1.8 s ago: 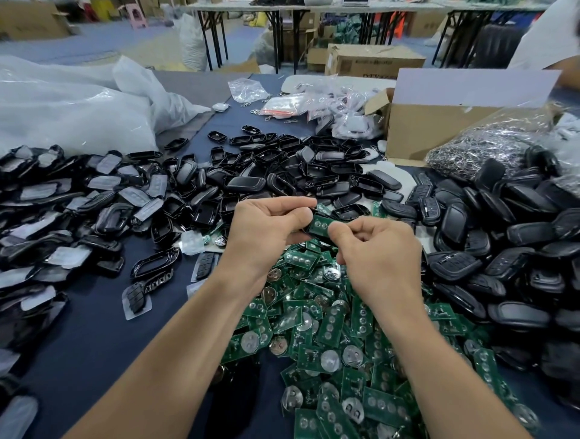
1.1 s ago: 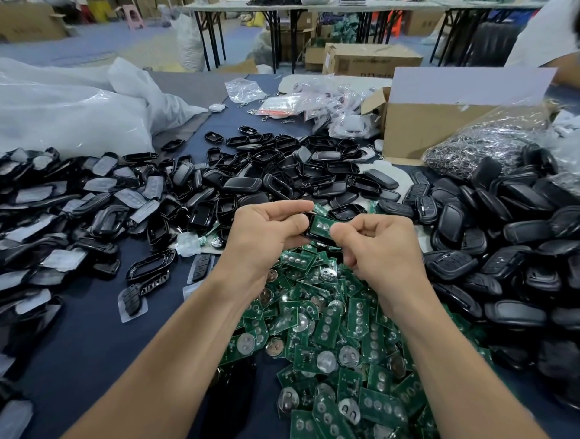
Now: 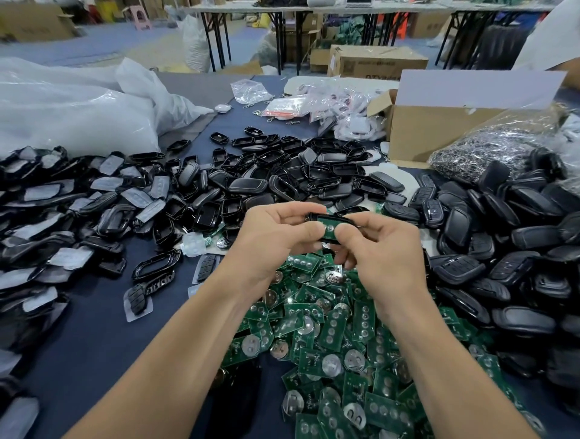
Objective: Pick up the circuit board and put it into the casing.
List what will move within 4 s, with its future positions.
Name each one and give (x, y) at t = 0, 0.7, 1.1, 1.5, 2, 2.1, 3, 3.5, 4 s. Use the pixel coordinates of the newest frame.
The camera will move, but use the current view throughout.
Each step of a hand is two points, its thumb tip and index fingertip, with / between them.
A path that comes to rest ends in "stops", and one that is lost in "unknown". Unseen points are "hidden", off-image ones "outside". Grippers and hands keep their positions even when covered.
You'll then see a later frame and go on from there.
left hand: (324, 231)/(329, 214) (326, 234)/(333, 215) (320, 242)/(326, 219) (320, 232)/(330, 218) (314, 225)/(327, 211) (314, 224)/(323, 209) (319, 221)/(317, 204) (327, 233)/(314, 238) (328, 240)/(319, 233)
right hand: (337, 228)/(332, 227) (341, 226)/(332, 235) (336, 228)/(325, 225) (336, 232)/(327, 231) (342, 224)/(351, 192) (342, 225)/(352, 191) (348, 224)/(353, 214) (344, 228)/(341, 227) (331, 235)/(333, 226)

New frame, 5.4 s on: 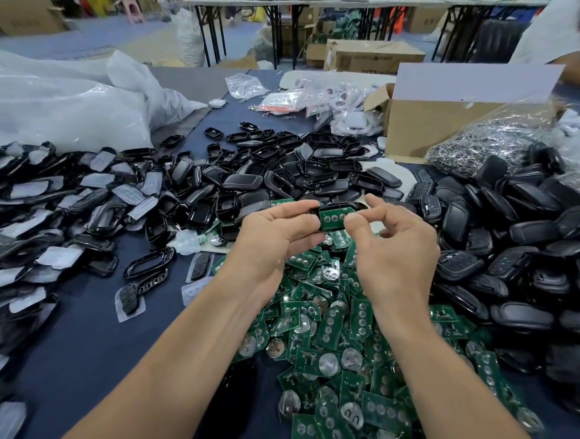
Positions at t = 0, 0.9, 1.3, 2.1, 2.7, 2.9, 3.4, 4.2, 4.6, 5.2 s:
green circuit board: (335, 218) (341, 220) (340, 222) (338, 221) (335, 218) (336, 218) (316, 228) outside outside (103, 205)
black key fob casing: (334, 212) (339, 215) (338, 217) (332, 217) (333, 212) (333, 213) (312, 222) outside outside (101, 206)
left hand: (319, 223)/(319, 208) (328, 230)/(331, 211) (328, 234)/(332, 211) (334, 231)/(329, 201) (325, 230)/(329, 206) (326, 224)/(332, 212) (307, 229)/(320, 230) outside (1, 260)/(2, 253) (105, 215)/(109, 213)
right hand: (347, 212)/(349, 208) (356, 213)/(356, 225) (354, 212)/(354, 225) (351, 212)/(349, 224) (338, 221)/(368, 210) (340, 223)/(358, 207) (324, 233)/(322, 222) outside/(22, 226) (29, 262)/(44, 224) (167, 246)/(162, 221)

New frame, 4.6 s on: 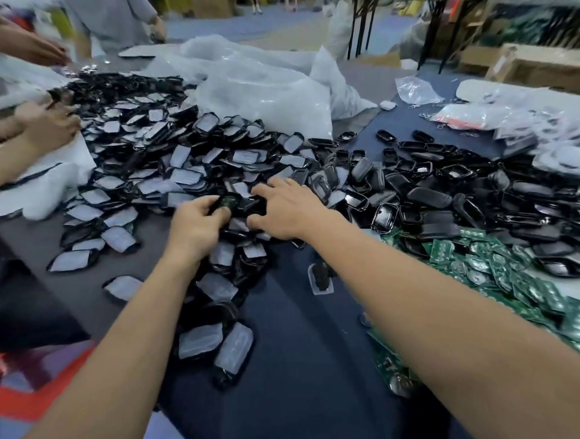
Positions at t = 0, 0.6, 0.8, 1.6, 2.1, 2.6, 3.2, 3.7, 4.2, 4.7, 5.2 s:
green circuit board: (227, 205) (312, 189) (339, 151) (347, 168) (366, 177) (472, 246) (469, 254) (467, 261) (469, 262) (473, 261) (476, 260)
black key fob casing: (226, 205) (311, 190) (337, 155) (345, 172) (365, 180) (469, 248) (463, 251) (467, 260) (466, 265) (476, 257) (473, 259)
black key fob cover with button pad: hidden hidden hidden hidden (445, 232) (516, 262) (517, 274) (534, 308) (544, 292) (544, 276) (504, 273)
left hand: (226, 209)/(233, 205) (309, 197)/(316, 198) (340, 163)/(351, 159) (346, 182)/(352, 178) (364, 192)/(373, 190) (472, 260)/(477, 243) (485, 261)/(502, 264) (496, 286)/(495, 288) (486, 246)/(505, 241) (493, 268)/(494, 246) (483, 264)/(482, 240)
right hand: (245, 217)/(253, 189) (358, 242)/(355, 217) (368, 244)/(373, 237) (400, 237)/(395, 230) (457, 228)/(465, 222) (530, 268)/(544, 266) (530, 280)/(534, 267) (560, 291)/(519, 303) (559, 286)/(517, 278) (567, 277)/(534, 256) (503, 277)/(510, 259)

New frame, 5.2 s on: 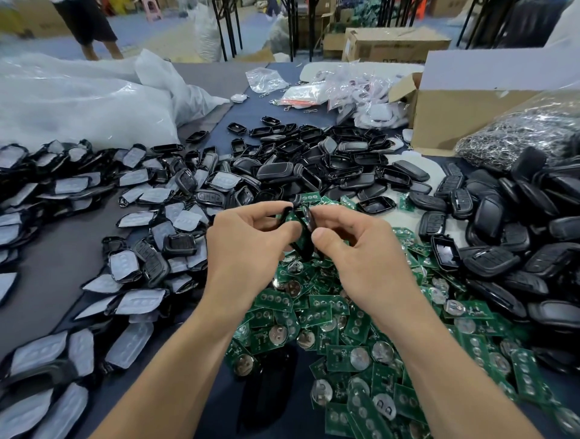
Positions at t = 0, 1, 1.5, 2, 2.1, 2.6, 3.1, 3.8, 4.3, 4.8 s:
black key fob casing: (291, 222) (319, 228) (319, 231) (315, 232) (315, 230) (302, 231) outside hidden hidden hidden
black key fob cover with button pad: (306, 226) (322, 225) (322, 228) (317, 229) (318, 227) (305, 231) outside hidden hidden hidden
black key fob casing: (375, 205) (375, 205) (375, 205) (375, 205) (375, 205) (375, 205) (375, 205) (365, 194) (317, 217) (312, 226)
left hand: (300, 224)/(293, 202) (306, 230)/(318, 207) (305, 217)/(314, 207) (312, 229)/(328, 212) (316, 224)/(325, 207) (294, 201)/(320, 215) (288, 201)/(304, 200) (313, 213)/(326, 190) (314, 215)/(326, 180) (316, 224)/(318, 217)
right hand: (312, 230)/(303, 213) (322, 235)/(314, 203) (317, 230)/(313, 212) (315, 240)/(314, 227) (318, 235)/(317, 219) (302, 235)/(305, 229) (520, 139)/(473, 150) (363, 204)/(357, 202) (384, 228)/(383, 196) (380, 232)/(376, 210)

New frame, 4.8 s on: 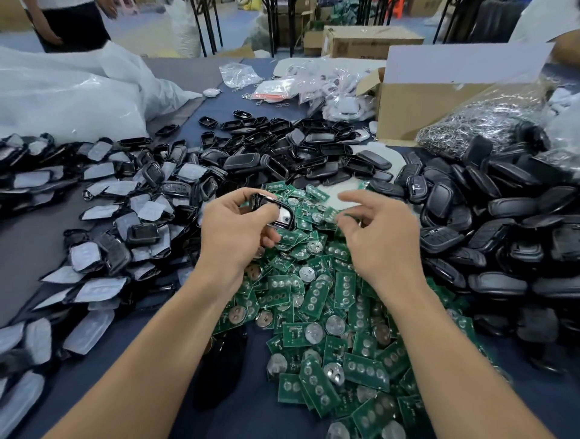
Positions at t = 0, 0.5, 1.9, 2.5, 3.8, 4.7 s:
black key fob casing: (274, 212) (278, 205) (303, 203) (304, 207) (294, 227) (159, 180)
green circuit board: hidden (310, 220) (327, 199) (311, 211) hidden (157, 174)
left hand: (277, 209)/(278, 202) (278, 208)/(291, 198) (286, 200)/(313, 186) (286, 213)/(306, 199) (301, 233)/(327, 213) (165, 182)/(157, 172)
right hand: (340, 216)/(336, 195) (320, 218)/(315, 206) (331, 201)/(343, 194) (315, 206)/(328, 202) (300, 230)/(309, 236) (213, 212)/(224, 219)

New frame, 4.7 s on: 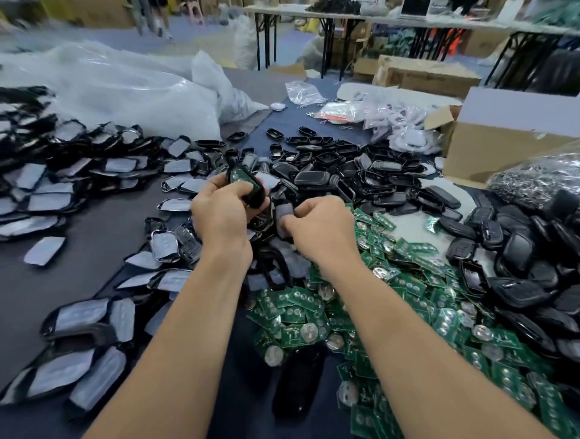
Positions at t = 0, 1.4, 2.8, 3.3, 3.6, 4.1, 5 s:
black key fob casing: (246, 186) (335, 229) (351, 236) (347, 233) (346, 232) (348, 228) (330, 251)
black key fob cover with button pad: (285, 220) (391, 245) (395, 250) (394, 250) (393, 247) (397, 240) (387, 237)
left hand: (249, 189)/(243, 179) (365, 233)/(368, 230) (375, 247)/(378, 243) (371, 247)/(376, 245) (374, 242)/(372, 236) (378, 240)/(377, 242) (364, 202)/(389, 229)
right hand: (286, 224)/(296, 232) (404, 228)/(384, 243) (376, 260)/(385, 225) (373, 263)/(386, 235) (385, 259)/(392, 239) (411, 259)/(418, 240) (375, 252)/(386, 220)

